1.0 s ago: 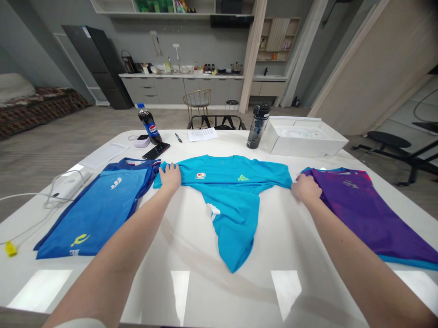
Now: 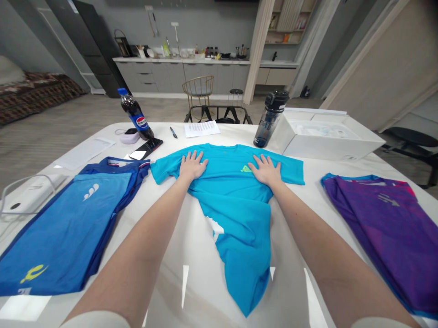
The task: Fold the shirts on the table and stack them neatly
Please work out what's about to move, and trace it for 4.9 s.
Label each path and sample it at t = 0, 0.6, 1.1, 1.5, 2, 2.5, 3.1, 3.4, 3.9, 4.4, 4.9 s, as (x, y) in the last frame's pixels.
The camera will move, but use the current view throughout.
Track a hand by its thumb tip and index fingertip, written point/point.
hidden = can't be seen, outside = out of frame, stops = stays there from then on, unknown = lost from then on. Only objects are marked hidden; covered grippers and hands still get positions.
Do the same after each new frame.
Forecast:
turquoise T-shirt: (233, 200) (233, 196) (228, 233) (211, 231) (222, 257) (229, 257) (230, 246) (231, 243) (229, 220) (231, 218) (230, 222)
left hand: (207, 160)/(202, 153) (249, 222)/(257, 203) (163, 303)/(183, 292) outside/(190, 306) outside outside (216, 276)/(213, 239) (226, 241)/(225, 215) (216, 162)/(213, 158) (228, 170)/(224, 160) (197, 161)/(195, 157)
right hand: (250, 163)/(254, 156) (261, 198)/(259, 199) (272, 273)/(259, 264) (244, 262)/(240, 243) outside outside (257, 281)/(255, 246) (240, 251)/(240, 222) (238, 164)/(240, 160) (234, 164)/(239, 156) (260, 163)/(264, 160)

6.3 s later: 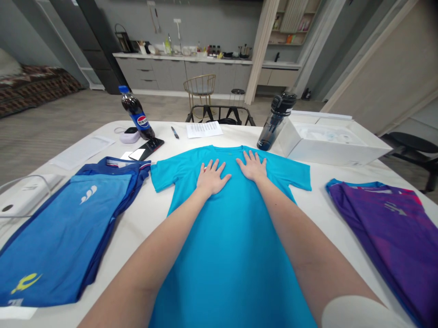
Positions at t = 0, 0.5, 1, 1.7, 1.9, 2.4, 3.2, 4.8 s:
turquoise T-shirt: (231, 221) (235, 228) (234, 235) (240, 249) (241, 253) (239, 248) (238, 235) (228, 214)
left hand: (231, 175)/(225, 164) (231, 175)/(225, 164) (236, 204)/(231, 190) (239, 321)/(238, 274) outside/(242, 305) (240, 233)/(235, 210) (243, 184)/(239, 171) unknown
right hand: (239, 159)/(246, 152) (236, 183)/(239, 171) (240, 180)/(241, 171) (276, 301)/(274, 261) outside/(287, 295) (260, 243)/(258, 219) (271, 181)/(272, 173) (239, 139)/(234, 138)

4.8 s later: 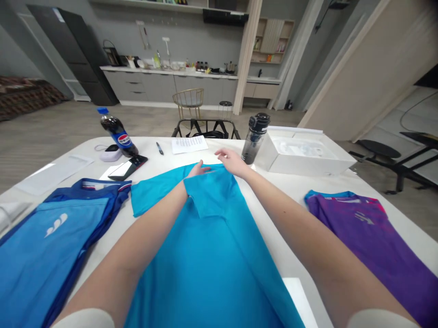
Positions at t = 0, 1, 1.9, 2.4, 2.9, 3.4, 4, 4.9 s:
turquoise T-shirt: (209, 235) (199, 238) (201, 259) (205, 266) (197, 282) (194, 315) outside outside
right hand: (219, 158)/(215, 156) (236, 162)/(234, 160) (221, 184)/(227, 173) (226, 221)/(224, 207) outside/(256, 295) outside outside outside

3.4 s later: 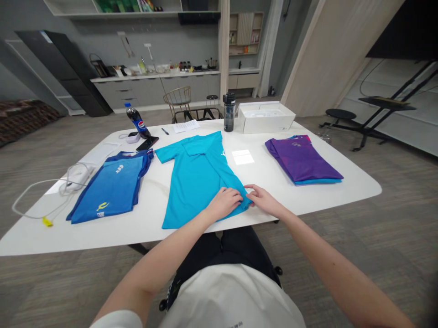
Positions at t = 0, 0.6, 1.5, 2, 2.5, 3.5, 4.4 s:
left hand: (240, 204)/(242, 202) (239, 199)/(243, 196) (219, 221)/(224, 221) (221, 212)/(222, 211) (201, 168)/(203, 166) (162, 146)/(162, 148) (202, 133)/(204, 132)
right hand: (247, 196)/(243, 189) (243, 207)/(244, 190) (240, 217)/(239, 216) (235, 209)/(236, 210) (213, 165)/(214, 167) (185, 139)/(185, 139) (215, 128)/(216, 133)

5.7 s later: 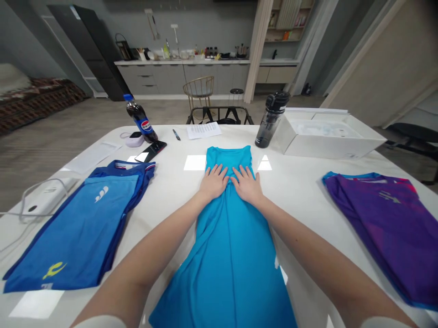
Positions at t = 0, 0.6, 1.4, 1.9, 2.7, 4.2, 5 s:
turquoise T-shirt: (229, 228) (232, 243) (233, 246) (238, 270) (242, 253) (241, 260) (238, 186)
left hand: (228, 177)/(227, 168) (221, 214)/(219, 198) (195, 283)/(187, 265) outside outside outside (220, 148)/(225, 149)
right hand: (232, 177)/(233, 168) (232, 177)/(236, 167) (219, 249)/(212, 234) (226, 240)/(219, 234) (243, 327)/(231, 291) outside (261, 153)/(257, 154)

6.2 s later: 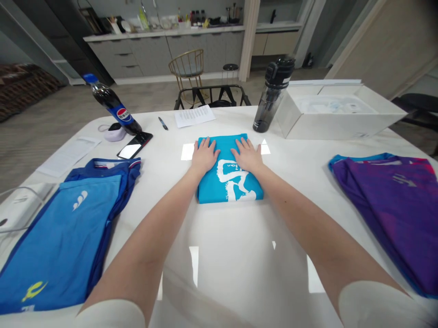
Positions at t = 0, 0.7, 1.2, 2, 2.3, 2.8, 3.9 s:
turquoise T-shirt: (227, 169) (226, 168) (226, 176) (233, 273) (233, 275) (233, 256) outside
left hand: (219, 152)/(218, 143) (232, 180)/(224, 166) (211, 203)/(202, 188) outside/(199, 317) (193, 265)/(187, 237) (206, 208)/(202, 202) outside
right hand: (233, 149)/(236, 141) (234, 179)/(236, 165) (254, 198)/(259, 188) outside (277, 259)/(279, 241) (258, 204)/(261, 200) outside

